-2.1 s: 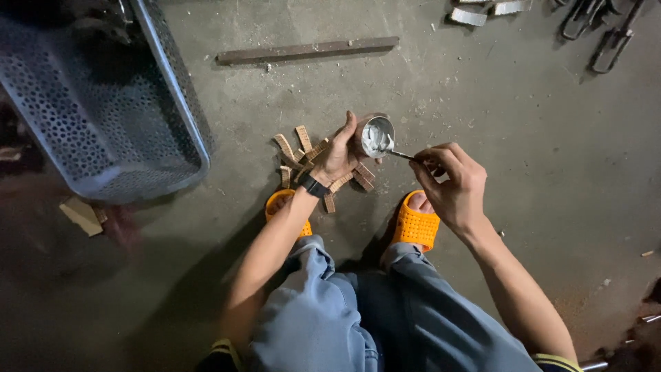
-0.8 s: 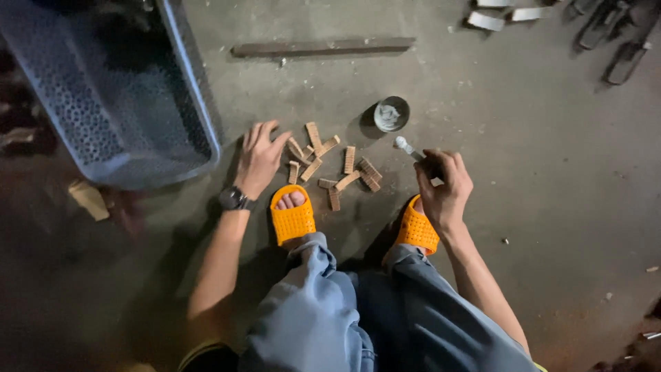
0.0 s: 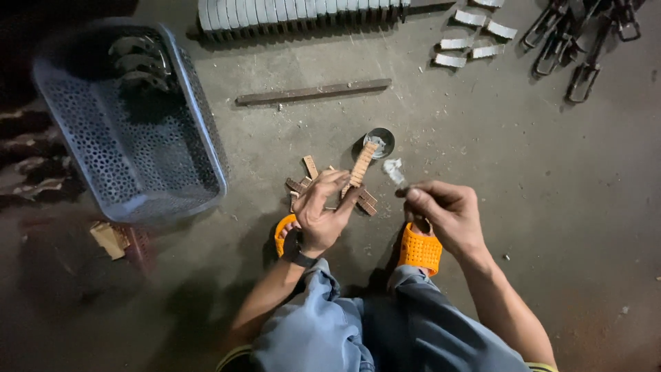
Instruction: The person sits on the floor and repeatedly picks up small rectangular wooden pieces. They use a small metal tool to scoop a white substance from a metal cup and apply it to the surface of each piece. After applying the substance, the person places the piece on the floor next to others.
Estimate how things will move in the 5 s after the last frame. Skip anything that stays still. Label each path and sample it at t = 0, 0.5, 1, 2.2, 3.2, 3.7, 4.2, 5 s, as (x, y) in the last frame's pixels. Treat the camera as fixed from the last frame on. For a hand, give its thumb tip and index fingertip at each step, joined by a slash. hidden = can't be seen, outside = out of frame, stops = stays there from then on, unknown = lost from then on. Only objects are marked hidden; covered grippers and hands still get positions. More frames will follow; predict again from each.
thin metal spatula: (400, 181) (395, 158) (390, 161) (392, 159) (395, 153) (393, 190) (392, 192) (399, 177)
small ridged wooden piece: (362, 164) (364, 160) (368, 165) (367, 170) (372, 169) (469, 36) hidden hidden
left hand: (362, 188)/(347, 184) (363, 183)/(351, 182) (366, 185)/(359, 186) (363, 188)/(354, 183) (367, 187)/(358, 184) (456, 45)/(459, 33) (497, 16)/(495, 13) (296, 164)/(304, 157)
right hand: (410, 190)/(402, 195) (405, 173)/(402, 179) (404, 172)/(398, 178) (395, 171)/(390, 181) (409, 165)/(406, 173) (399, 196)/(403, 196) (398, 198)/(402, 199) (400, 183)/(407, 181)

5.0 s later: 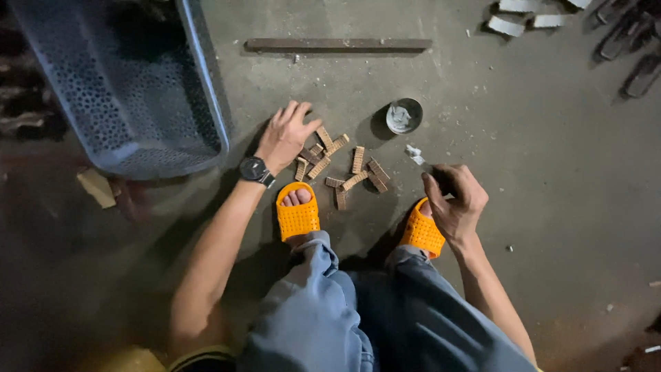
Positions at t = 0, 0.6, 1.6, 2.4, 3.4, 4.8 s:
thin metal spatula: (424, 165) (397, 166) (429, 135) (422, 126) (400, 152) (395, 184)
small ridged wooden piece: (324, 137) (375, 149) (389, 157) (395, 163) (384, 152) hidden
left hand: (307, 131)/(317, 124) (371, 172)/(357, 167) (376, 177)/(368, 168) (383, 179)/(374, 161) (378, 171)/(367, 171) outside
right hand: (424, 172)/(432, 171) (403, 180)/(397, 193) (439, 157)/(430, 170) (409, 151)/(414, 150) (410, 164)/(405, 169) (399, 192)/(411, 195)

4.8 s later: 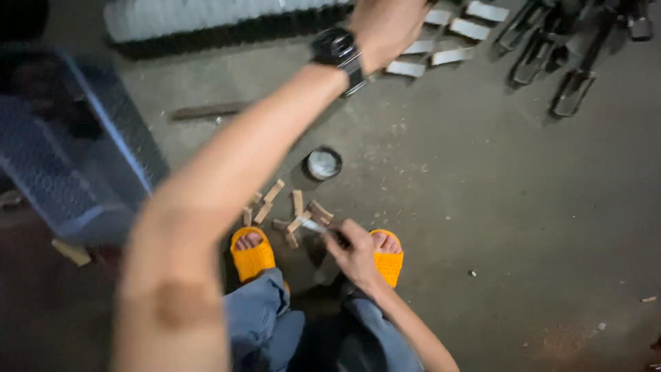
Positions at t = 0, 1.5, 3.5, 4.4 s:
thin metal spatula: (319, 228) (283, 239) (315, 204) (304, 217)
small ridged wooden piece: (274, 190) (261, 214) (301, 210) (273, 217)
left hand: (401, 44)/(381, 35) (247, 240)/(233, 236) (300, 213)/(291, 213) (270, 238)/(254, 240)
right hand: (324, 236)/(335, 238) (290, 255)/(288, 267) (316, 232)/(320, 225) (314, 229)/(312, 233)

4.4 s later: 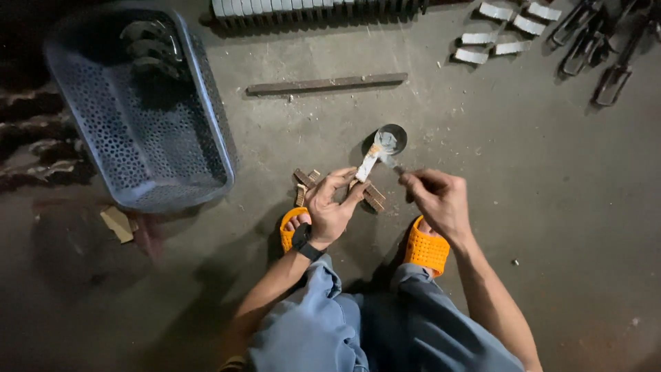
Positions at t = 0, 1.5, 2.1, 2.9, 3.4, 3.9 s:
thin metal spatula: (395, 166) (381, 216) (426, 181) (399, 161) (361, 176) (368, 171)
small ridged wooden piece: (368, 163) (523, 64) (514, 67) stops
small ridged wooden piece: hidden hidden (366, 176) (301, 167) (338, 163) (340, 164)
left hand: (367, 181)/(352, 183) (517, 70)/(518, 64) (359, 127)/(345, 129) (298, 185)/(286, 173) (348, 185)/(327, 180) (347, 185)/(330, 182)
right hand: (404, 178)/(401, 182) (387, 224)/(402, 228) (433, 190)/(437, 187) (406, 170)/(410, 171) (372, 186)/(370, 202) (383, 185)/(380, 189)

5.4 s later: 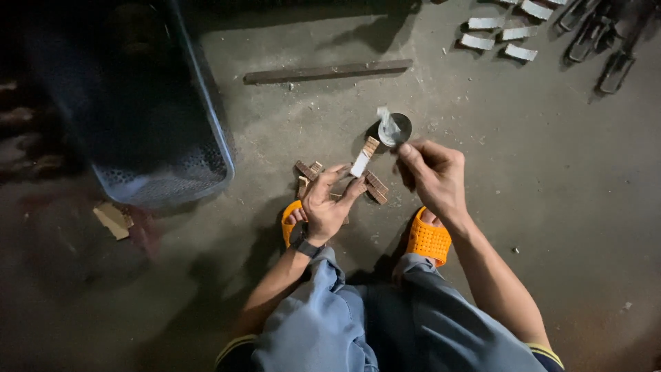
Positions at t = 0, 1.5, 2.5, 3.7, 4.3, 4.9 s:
small metal cup of white paste: (395, 129) (395, 129) (395, 129) (399, 135) (388, 134) (381, 130)
thin metal spatula: (391, 128) (373, 195) (402, 169) (417, 134) (409, 147) (397, 165)
small ridged wooden piece: (365, 157) (473, 77) hidden hidden hidden hidden
left hand: (365, 180)/(349, 174) (455, 88)/(463, 75) (290, 172)/(288, 169) (398, 148)/(405, 107) (394, 152)/(379, 109) (289, 170)/(287, 163)
right hand: (398, 145)/(392, 159) (389, 205)/(390, 204) (405, 178)/(412, 178) (434, 141)/(435, 145) (417, 156)/(417, 158) (400, 175)/(407, 172)

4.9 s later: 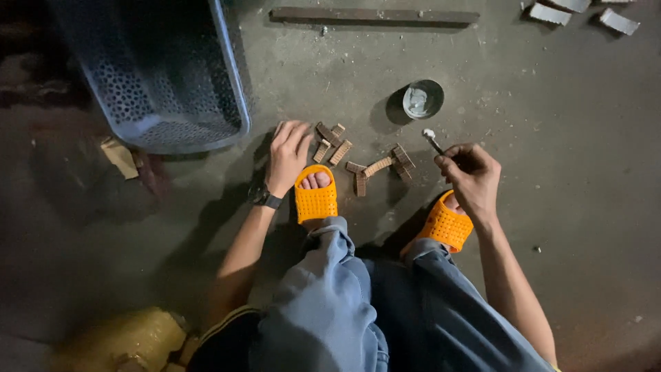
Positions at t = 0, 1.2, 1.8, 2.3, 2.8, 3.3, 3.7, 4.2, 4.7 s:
thin metal spatula: (436, 146) (447, 164) (445, 145) (531, 114) (475, 112) (489, 106) (439, 146) (442, 143) (494, 123)
small ridged wooden piece: hidden (433, 130) (427, 129) (426, 136) (432, 161) (447, 148) (431, 128) stops
left hand: (312, 135)/(311, 127) (434, 168)/(415, 164) (428, 161)/(413, 163) (417, 150)/(415, 136) (426, 160)/(433, 114) (434, 167)/(435, 150) (424, 152)/(414, 146) (419, 150)/(409, 149) (424, 149)/(425, 146)
right hand: (437, 158)/(446, 156) (462, 179)/(453, 190) (461, 160)/(454, 169) (525, 138)/(517, 143) (465, 142)/(470, 137) (471, 132)/(478, 131) (446, 162)/(441, 172) (453, 158)/(446, 164) (500, 144)/(490, 154)

